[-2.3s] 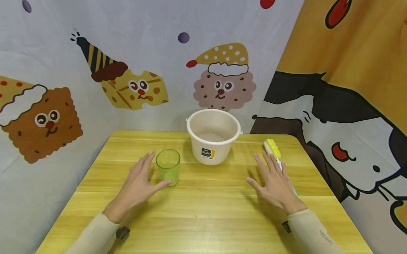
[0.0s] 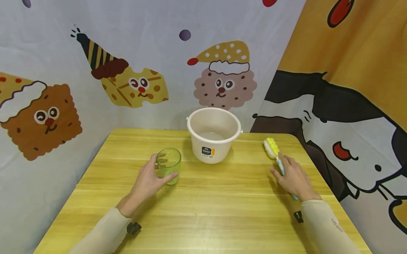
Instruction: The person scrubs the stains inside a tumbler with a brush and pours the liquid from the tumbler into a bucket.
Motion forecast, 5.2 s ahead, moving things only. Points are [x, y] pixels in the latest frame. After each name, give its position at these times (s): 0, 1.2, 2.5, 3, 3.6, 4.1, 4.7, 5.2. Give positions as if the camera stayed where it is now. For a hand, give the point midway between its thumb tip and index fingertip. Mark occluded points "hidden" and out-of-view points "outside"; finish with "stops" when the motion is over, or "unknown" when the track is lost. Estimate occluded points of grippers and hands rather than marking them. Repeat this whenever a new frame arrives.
green transparent tumbler: [169, 166] [182, 174] [197, 178] stops
yellow sponge brush with blue handle: [275, 154] [274, 154] [270, 155] [270, 149] [267, 141] [265, 138] [257, 138] [247, 143]
left hand: [171, 164] [186, 173] [201, 177] stops
right hand: [276, 161] [279, 163] [278, 172] [280, 168] [279, 160] [278, 156] [272, 152] [265, 151]

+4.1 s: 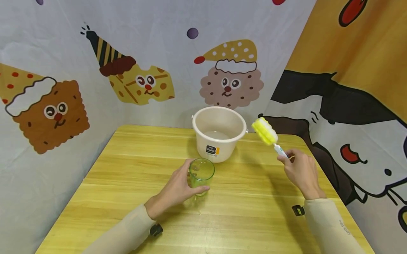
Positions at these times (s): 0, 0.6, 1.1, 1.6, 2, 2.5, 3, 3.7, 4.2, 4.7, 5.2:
yellow sponge brush with blue handle: [271, 138] [263, 138] [252, 143] [243, 144] [235, 148] [228, 151] [221, 155] [213, 162] [209, 166] [207, 170] [205, 174]
right hand: [283, 157] [278, 152] [271, 151] [264, 151] [258, 152] [253, 149] [244, 144] [234, 143] [225, 146] [215, 153] [212, 159]

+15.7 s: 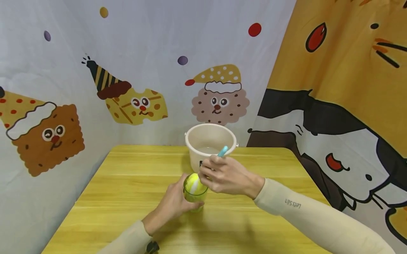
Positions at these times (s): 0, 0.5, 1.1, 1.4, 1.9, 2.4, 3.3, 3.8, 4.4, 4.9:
right hand: [204, 172] [208, 170] [210, 171] [211, 172] [211, 174] [211, 174] [209, 174] [203, 173] [194, 172] [193, 170]

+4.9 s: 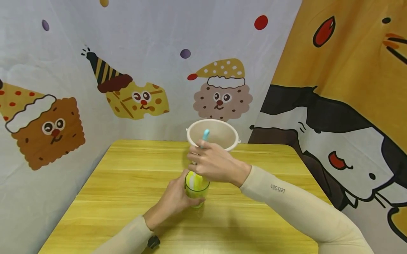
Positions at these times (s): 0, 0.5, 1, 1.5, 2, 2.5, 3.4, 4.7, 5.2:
right hand: [195, 166] [198, 164] [204, 166] [207, 171] [202, 176] [207, 168] [204, 171] stops

